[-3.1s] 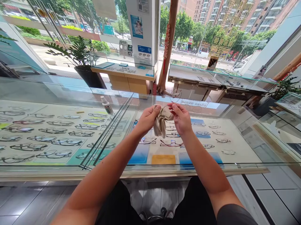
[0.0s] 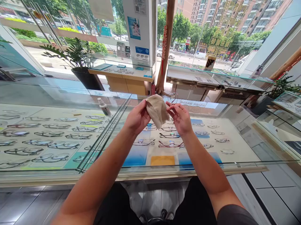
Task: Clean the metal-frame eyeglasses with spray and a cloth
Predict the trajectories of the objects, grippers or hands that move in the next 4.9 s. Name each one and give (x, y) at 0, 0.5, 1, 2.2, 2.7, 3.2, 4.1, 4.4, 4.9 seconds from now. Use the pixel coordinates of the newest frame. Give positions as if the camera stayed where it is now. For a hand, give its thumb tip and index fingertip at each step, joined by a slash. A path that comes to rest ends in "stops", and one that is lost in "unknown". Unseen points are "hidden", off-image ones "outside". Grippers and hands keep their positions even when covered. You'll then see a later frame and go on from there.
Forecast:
beige cleaning cloth: (157, 110) (137, 118) (123, 123) (111, 124) hidden hidden hidden hidden hidden
red metal-frame eyeglasses: (170, 105) (172, 108) (173, 108) (171, 103) (175, 60) (171, 70) stops
right hand: (174, 105)/(173, 110) (176, 105)/(175, 108) (177, 105)/(177, 110) (173, 102)/(174, 106) (186, 75)/(200, 63) (182, 78)/(191, 72) (185, 80)/(192, 73) stops

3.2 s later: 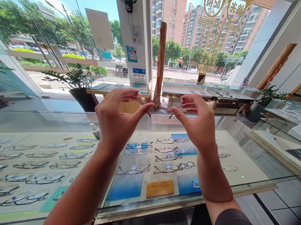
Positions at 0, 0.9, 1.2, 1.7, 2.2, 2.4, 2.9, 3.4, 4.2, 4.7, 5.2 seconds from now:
left hand: (155, 106)/(141, 93) (154, 106)/(143, 95) (153, 106)/(144, 95) (154, 106)/(145, 96) (155, 106)/(146, 97) (156, 106)/(145, 97) (156, 106)/(146, 98) (154, 106)/(145, 99) (153, 107)/(145, 100) (153, 106)/(144, 100) (154, 106)/(142, 98)
right hand: (172, 108)/(180, 101) (175, 108)/(181, 100) (176, 108)/(181, 101) (176, 108)/(180, 100) (178, 108)/(180, 99) (179, 108)/(179, 100) (179, 108)/(180, 101) (176, 109)/(178, 102) (175, 109)/(178, 104) (177, 108)/(177, 102) (179, 108)/(177, 101)

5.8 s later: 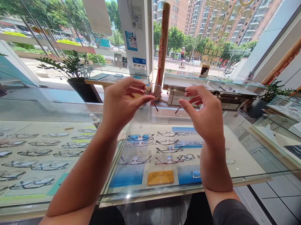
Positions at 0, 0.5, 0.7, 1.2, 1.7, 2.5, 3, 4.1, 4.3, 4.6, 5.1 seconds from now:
red metal-frame eyeglasses: (166, 90) (166, 90) (165, 89) (164, 90) (165, 89) (166, 90) (164, 86) (164, 87) (164, 88) (166, 92) (168, 100)
left hand: (157, 96)/(146, 89) (155, 95)/(146, 89) (156, 96)/(145, 86) (155, 95)/(145, 86) (155, 96)/(146, 86) (159, 97)/(147, 89) (155, 93)/(142, 80) (156, 91)/(145, 78) (155, 93)/(144, 78) (159, 100)/(150, 83) (166, 110)/(160, 91)
right hand: (182, 100)/(183, 93) (181, 100)/(182, 93) (182, 100)/(182, 92) (182, 100)/(182, 93) (182, 100)/(183, 93) (184, 100)/(183, 92) (187, 96)/(185, 85) (191, 90)/(182, 88) (190, 91)/(183, 89) (186, 95)/(183, 91) (176, 103)/(175, 107)

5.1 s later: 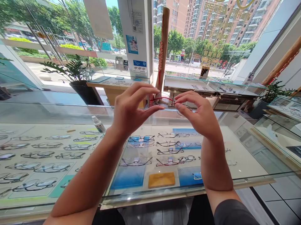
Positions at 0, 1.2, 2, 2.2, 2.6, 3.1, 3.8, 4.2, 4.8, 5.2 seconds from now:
red metal-frame eyeglasses: (168, 102) (167, 104) (159, 100) (151, 122) (138, 151) (136, 163) (144, 158) stops
thin metal-frame eyeglasses: (141, 144) (141, 144) (141, 144) (141, 144) (141, 144) (141, 144) (143, 146) (143, 144) (154, 126) (160, 129)
left hand: (167, 111)/(161, 93) (164, 111)/(155, 92) (167, 101)/(164, 102) (160, 109)/(157, 110) (141, 136)/(140, 137) (141, 152)/(140, 152) (141, 146)/(140, 147) (141, 144)/(142, 145) (154, 127)/(151, 128) (160, 130)/(159, 132)
right hand: (177, 105)/(175, 108) (172, 106)/(170, 106) (165, 106)/(157, 101) (163, 120)/(159, 117) (177, 122)/(179, 129) (178, 123)/(177, 128) (177, 123)/(178, 130) (177, 123)/(178, 131) (183, 118)/(180, 126) (180, 119)/(178, 130)

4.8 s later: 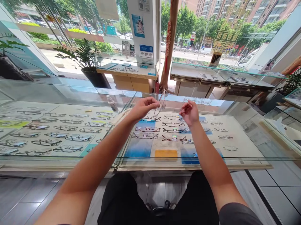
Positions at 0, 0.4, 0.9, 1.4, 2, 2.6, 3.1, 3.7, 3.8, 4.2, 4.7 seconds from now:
thin metal-frame eyeglasses: (159, 104) (166, 108) (167, 109) (165, 108) (161, 106) (161, 106) (168, 111) (168, 109) (168, 109) (166, 108) (157, 103)
small price tag: hidden hidden hidden (165, 109) (174, 101) (181, 101) (173, 105) (174, 104) (175, 104) stops
left hand: (160, 105)/(157, 106) (165, 108)/(164, 110) (166, 110)/(165, 113) (165, 110)/(164, 111) (163, 107)/(159, 109) (163, 107)/(159, 109) (168, 112)/(165, 115) (168, 112)/(164, 115) (168, 111)/(164, 115) (167, 110)/(163, 113) (157, 101)/(153, 105)
right hand: (187, 99)/(184, 107) (184, 99)/(182, 110) (177, 105)/(178, 112) (166, 112)/(168, 114) (178, 104)/(178, 105) (179, 105)/(179, 99) (166, 111)/(170, 112) (170, 112)/(173, 109) (171, 112)/(173, 109) (174, 112)/(175, 104) (175, 107)/(178, 107)

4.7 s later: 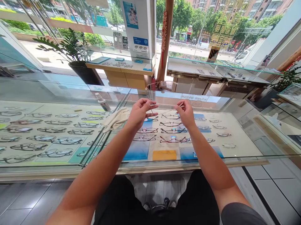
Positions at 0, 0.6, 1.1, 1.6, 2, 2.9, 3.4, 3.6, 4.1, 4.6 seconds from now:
thin metal-frame eyeglasses: (153, 103) (159, 106) (163, 108) (175, 103) (178, 102) (174, 106) (166, 108) (166, 109) (170, 107) (170, 107)
small spray bottle: (103, 103) (103, 103) (103, 103) (103, 103) (102, 101) (138, 104) (148, 110) (149, 109) (151, 111) (154, 113)
small price tag: (178, 105) (177, 95) stops
left hand: (154, 100)/(150, 104) (163, 107)/(158, 109) (165, 111)/(162, 113) (114, 95)/(100, 87) (113, 106)/(105, 102) (127, 85)/(142, 108) (152, 100)/(153, 111) (155, 101)/(153, 112) (159, 106)/(155, 115) (161, 108)/(156, 116)
right hand: (174, 106)/(177, 106) (164, 113)/(163, 108) (161, 115)/(159, 113) (171, 107)/(167, 108) (173, 105)/(169, 107) (171, 107)/(166, 111) (165, 110)/(159, 116) (164, 111)/(158, 117) (169, 107)/(162, 112) (171, 105)/(165, 110)

